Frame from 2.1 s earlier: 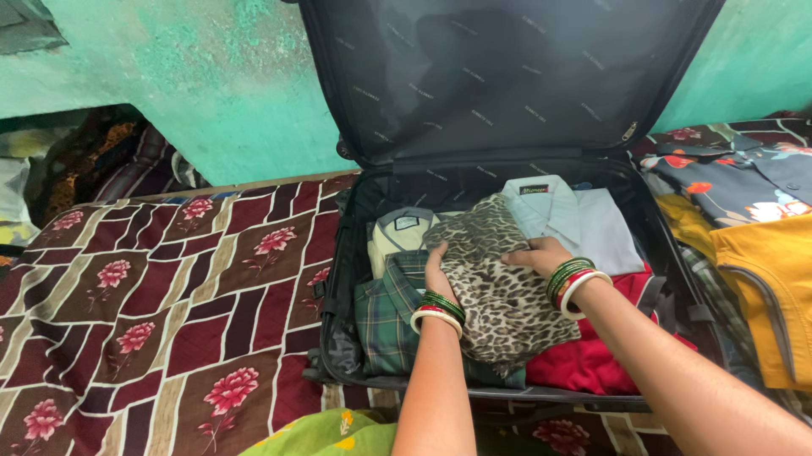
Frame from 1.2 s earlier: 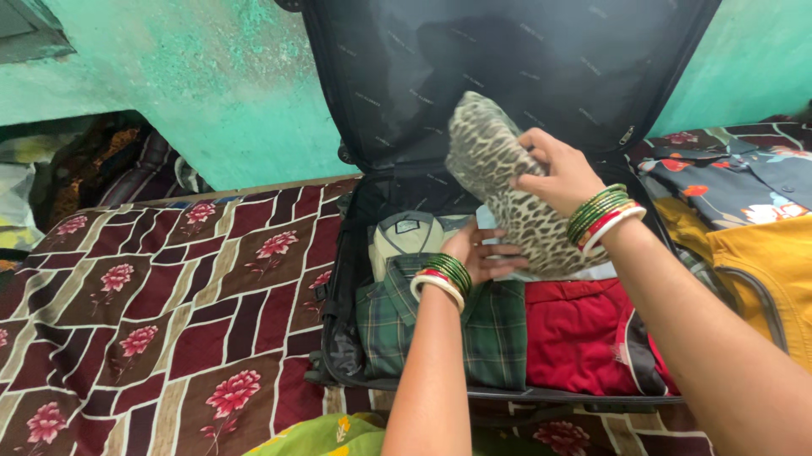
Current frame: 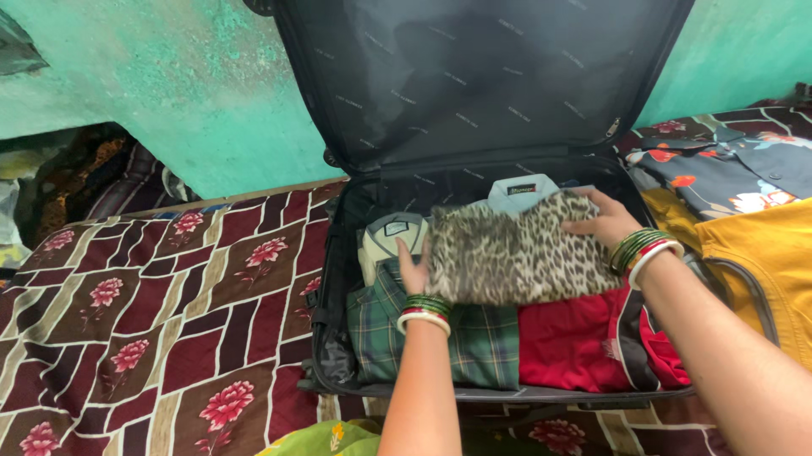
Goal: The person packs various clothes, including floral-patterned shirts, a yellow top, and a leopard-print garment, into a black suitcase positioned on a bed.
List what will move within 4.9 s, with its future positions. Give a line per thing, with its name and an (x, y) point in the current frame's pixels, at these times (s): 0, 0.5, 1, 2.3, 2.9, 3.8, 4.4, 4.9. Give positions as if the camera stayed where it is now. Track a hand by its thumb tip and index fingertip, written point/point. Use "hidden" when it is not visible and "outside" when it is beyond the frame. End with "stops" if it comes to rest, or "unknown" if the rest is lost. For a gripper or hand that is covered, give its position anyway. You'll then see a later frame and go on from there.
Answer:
leopard-print garment: (518, 253) (519, 265) (519, 264) (521, 264) (510, 268) (521, 266) (514, 237) (533, 184)
left hand: (415, 236)/(437, 224) (447, 242)/(435, 248) (436, 234)/(427, 237) (464, 244)/(444, 229) (497, 253)/(475, 229) (463, 257)/(434, 241) (449, 244)/(432, 229) (437, 203)/(472, 195)
right hand: (564, 227)/(567, 195) (580, 231)/(589, 223) (581, 221)/(583, 213) (560, 225)/(572, 200) (539, 236)/(540, 211) (549, 241)/(555, 219) (512, 204)/(504, 178) (534, 147)/(518, 111)

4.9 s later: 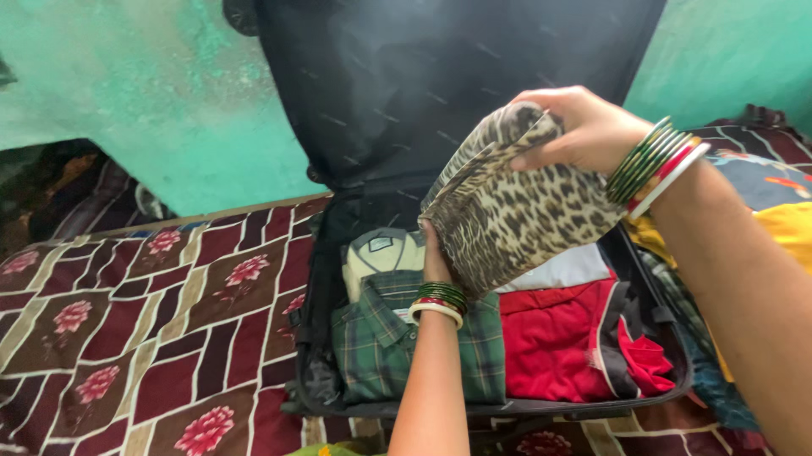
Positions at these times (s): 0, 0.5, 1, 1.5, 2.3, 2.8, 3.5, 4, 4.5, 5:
leopard-print garment: (514, 203) (659, 163) (793, 156) (777, 183) (726, 190) (705, 191) stops
pale blue collared shirt: (558, 266) (558, 266) (558, 266) (558, 266) (558, 266) (558, 266) (558, 266) (523, 240) (498, 217) (388, 219)
left hand: (422, 220)/(457, 211) (554, 183)/(550, 174) (678, 161)/(667, 153) (674, 184)/(653, 159) (757, 195)/(718, 171) (714, 222)/(682, 186) (496, 261)/(480, 238) (454, 251)/(447, 237) (450, 248)/(454, 245) (369, 218)/(411, 203)
right hand: (514, 168)/(499, 133) (709, 107)/(691, 87) outside outside (735, 192)/(724, 170) (709, 187)/(674, 165) (520, 250)/(494, 229) (496, 282)/(491, 259) (525, 216)/(503, 204) (465, 202)/(434, 214)

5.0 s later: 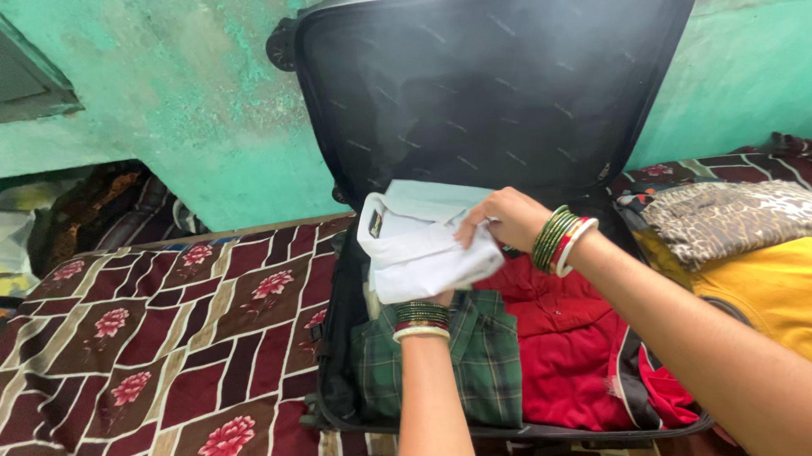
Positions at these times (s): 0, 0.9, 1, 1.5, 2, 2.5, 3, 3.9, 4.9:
pale blue collared shirt: (429, 241) (462, 262) (467, 268) (479, 264) (495, 253) (501, 284) (508, 293) (504, 289) (471, 291)
left hand: (394, 237)/(433, 225) (423, 233)/(452, 229) (442, 237)/(458, 236) (458, 235)/(477, 234) (413, 249)/(432, 245) (405, 297)/(405, 289) (473, 271)/(448, 257) (401, 247)/(405, 247) (301, 295)/(297, 298)
right hand: (487, 226)/(457, 236) (456, 253)/(450, 247) (462, 252)/(455, 250) (478, 258)/(472, 230) (556, 228)/(554, 214) (595, 274)/(593, 258) (550, 256)/(559, 220) (524, 299)/(515, 269) (422, 288)/(421, 254)

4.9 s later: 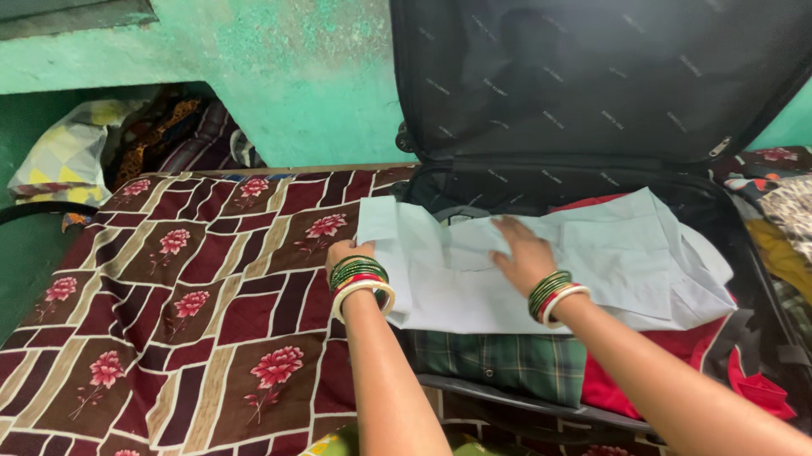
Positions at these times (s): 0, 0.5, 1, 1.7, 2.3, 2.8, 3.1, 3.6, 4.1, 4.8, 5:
pale blue collared shirt: (552, 263) (541, 268) (544, 273) (572, 269) (586, 266) stops
left hand: (369, 246)/(362, 248) (354, 259)/(356, 258) (364, 254)/(359, 255) (439, 235)/(418, 224) (469, 222)/(467, 234) (481, 234)/(459, 222) (502, 250)/(472, 231) (445, 248)/(446, 232) (463, 246)/(455, 227) (443, 228)/(424, 225) (454, 239)/(423, 239)
right hand: (493, 254)/(496, 219) (431, 312)/(423, 271) (444, 260)/(439, 261) (463, 234)/(450, 243) (487, 218)/(470, 241) (499, 247)/(491, 245) (513, 243)/(520, 233) (529, 233)/(535, 221) (534, 248)/(539, 232) (529, 255)/(540, 220) (519, 256)/(534, 220)

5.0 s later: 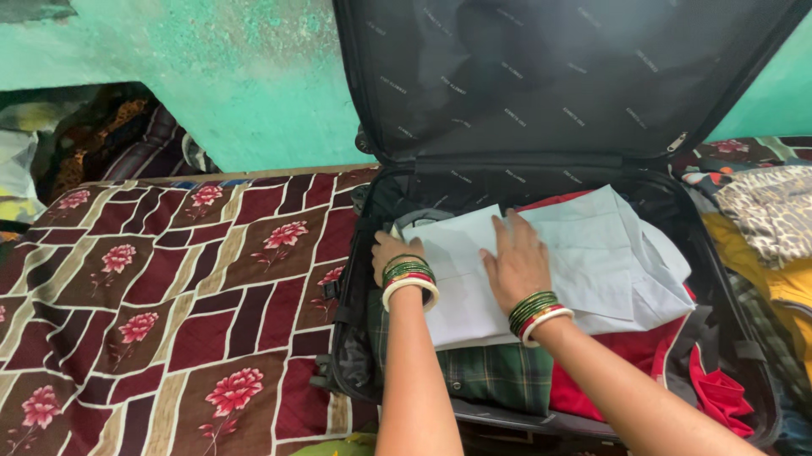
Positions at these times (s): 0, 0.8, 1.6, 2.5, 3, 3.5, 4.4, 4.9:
pale blue collared shirt: (552, 269) (559, 267) (598, 249) (586, 252) (588, 259) (585, 259) (604, 213) (620, 236)
left hand: (418, 239)/(386, 240) (436, 234)/(424, 240) (565, 189)/(542, 180) (621, 267)/(585, 230) (575, 255)/(540, 228) (541, 260)/(496, 248) (559, 198)/(564, 201) (524, 185)/(522, 185)
right hand: (483, 255)/(497, 217) (489, 225)/(487, 220) (595, 224)/(591, 200) (627, 252)/(635, 223) (621, 265)/(629, 239) (590, 282)/(568, 233) (643, 214)/(645, 188) (663, 176)/(651, 174)

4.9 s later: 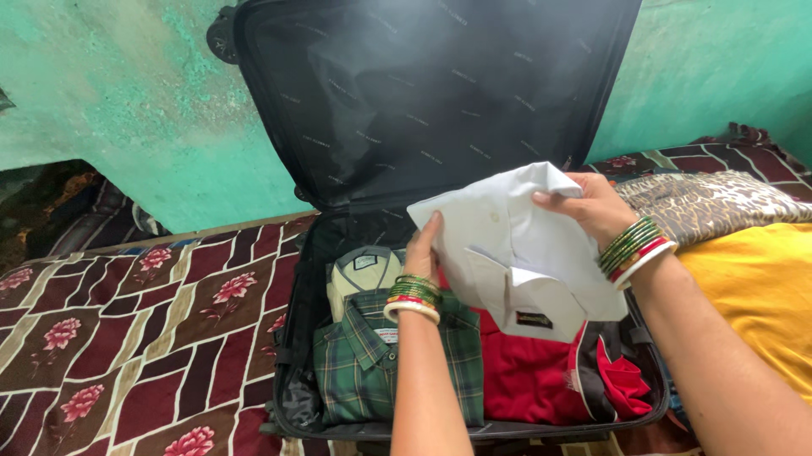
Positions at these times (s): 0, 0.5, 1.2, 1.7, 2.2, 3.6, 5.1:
pale blue collared shirt: (520, 251) (548, 258) (634, 224) (806, 271) (791, 300) (762, 300) (670, 256)
left hand: (435, 215)/(441, 214) (475, 240)/(471, 232) (563, 234)/(551, 211) (747, 297)/(703, 246) (751, 326)/(694, 285) (767, 319)/(717, 256) (401, 289)/(394, 283)
right hand: (537, 197)/(532, 196) (594, 178)/(583, 197) (716, 218)/(680, 158) outside outside outside (444, 310)/(448, 293)

